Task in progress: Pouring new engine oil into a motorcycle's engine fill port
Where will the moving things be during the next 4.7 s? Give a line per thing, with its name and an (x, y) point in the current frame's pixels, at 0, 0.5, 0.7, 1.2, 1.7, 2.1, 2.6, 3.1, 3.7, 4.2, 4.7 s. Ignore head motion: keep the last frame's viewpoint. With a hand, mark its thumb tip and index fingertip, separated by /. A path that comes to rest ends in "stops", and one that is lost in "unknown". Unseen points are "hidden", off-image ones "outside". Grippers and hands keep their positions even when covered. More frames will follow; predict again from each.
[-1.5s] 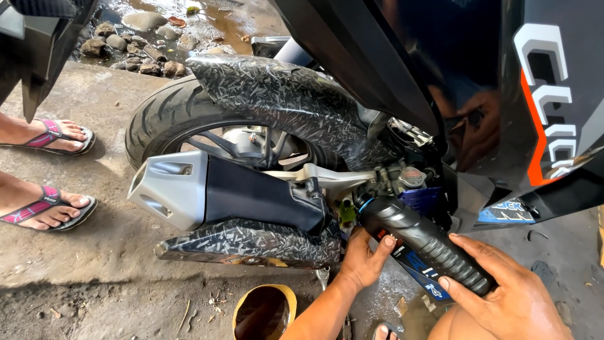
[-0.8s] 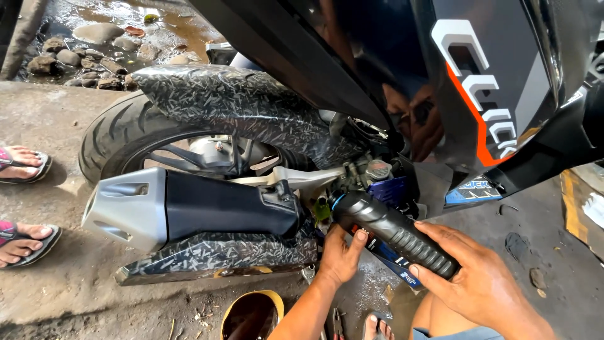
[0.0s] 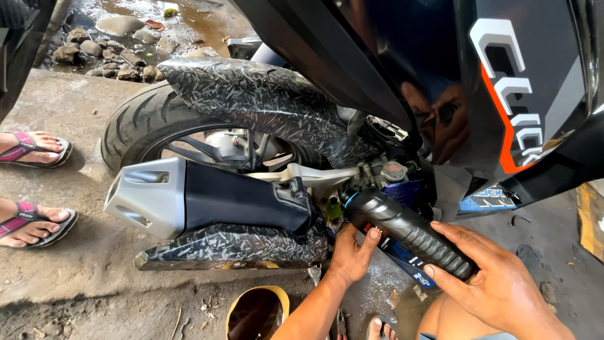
right hand: (432, 271)/(434, 225) (434, 271)/(436, 225) (434, 271)/(436, 224) (434, 270)/(436, 223) (433, 271)/(435, 223) (433, 270)/(434, 222) (432, 270)/(432, 220) (430, 266)/(428, 217) stops

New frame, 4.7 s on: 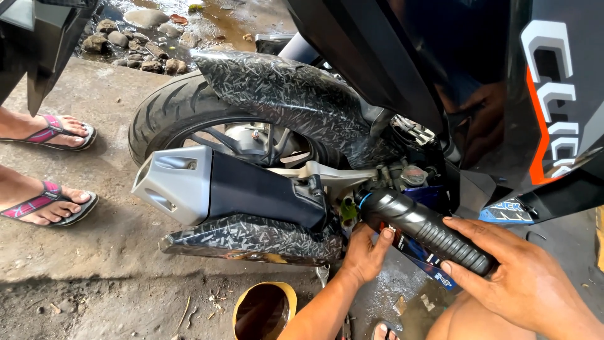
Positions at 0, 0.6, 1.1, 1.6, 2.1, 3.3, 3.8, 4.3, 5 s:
black engine oil bottle with blue label: (427, 237) (428, 236) (427, 235) (425, 232) (420, 228) (411, 217) (408, 216) (412, 217) (414, 216)
left hand: (389, 231)/(393, 225) (390, 230)/(395, 223) (388, 230)/(394, 228) (386, 230)/(386, 242) (385, 229)/(371, 251) (382, 227)/(392, 239) (384, 228)/(393, 238) (388, 227)/(399, 236) (385, 228)/(396, 242)
right hand: (450, 271)/(447, 219) (450, 269)/(447, 218) (450, 267)/(446, 217) (446, 263)/(440, 213) (441, 255)/(432, 206) (427, 252)/(402, 206) (432, 254)/(400, 212) (437, 258)/(405, 215) (434, 255)/(406, 209)

